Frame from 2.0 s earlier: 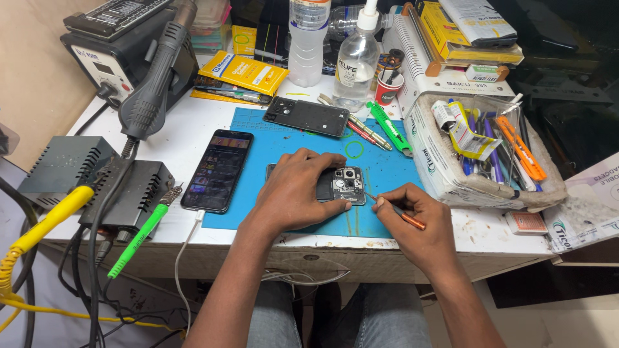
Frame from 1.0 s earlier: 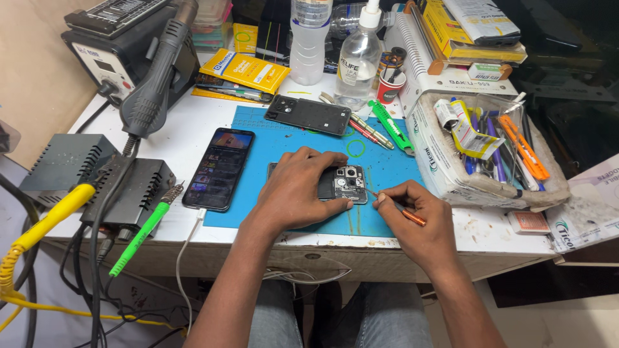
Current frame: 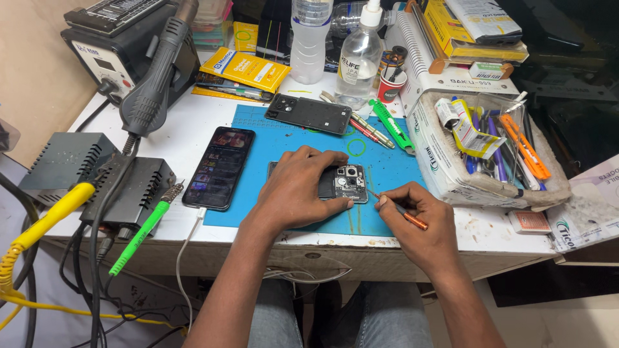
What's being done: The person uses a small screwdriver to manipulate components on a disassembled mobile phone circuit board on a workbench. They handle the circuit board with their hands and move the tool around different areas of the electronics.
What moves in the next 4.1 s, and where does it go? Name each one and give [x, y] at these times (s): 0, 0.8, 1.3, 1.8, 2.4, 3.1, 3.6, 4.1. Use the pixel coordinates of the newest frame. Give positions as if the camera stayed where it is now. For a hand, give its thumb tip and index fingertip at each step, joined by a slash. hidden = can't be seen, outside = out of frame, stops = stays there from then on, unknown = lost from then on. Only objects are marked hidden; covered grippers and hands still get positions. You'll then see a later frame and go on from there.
small copper-handled screwdriver: [400, 211] [400, 207] [400, 208] [401, 211] [399, 210] [398, 209] [397, 212] [408, 193]
right hand: [380, 200]/[384, 200] [381, 199]/[383, 199] [381, 199]/[384, 199] [381, 200]/[383, 199] [379, 200]/[383, 200] [379, 199]/[383, 199] [378, 202]/[382, 200] [388, 189]/[385, 179]

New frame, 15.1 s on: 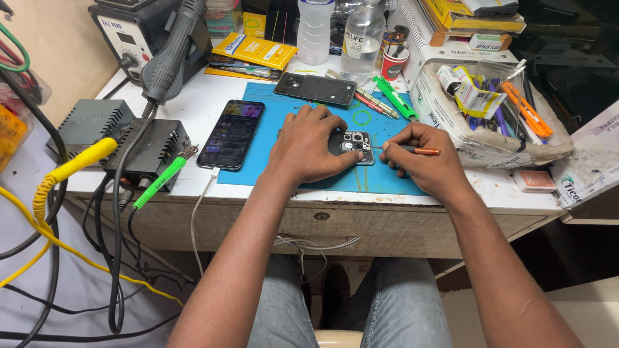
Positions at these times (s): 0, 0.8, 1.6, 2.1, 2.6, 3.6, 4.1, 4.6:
small copper-handled screwdriver: [409, 149] [408, 149] [414, 149] [401, 141] [395, 148] [405, 153] [409, 153] [413, 153]
left hand: [358, 160]/[341, 132] [358, 160]/[340, 132] [360, 162]/[342, 131] [354, 155]/[343, 132] [350, 151]/[342, 131] stops
right hand: [389, 146]/[390, 148] [389, 146]/[390, 148] [395, 145]/[391, 140] [381, 147]/[379, 137] [381, 155]/[374, 146] [395, 154]/[395, 141] [411, 121]/[404, 99] [394, 151]/[393, 148]

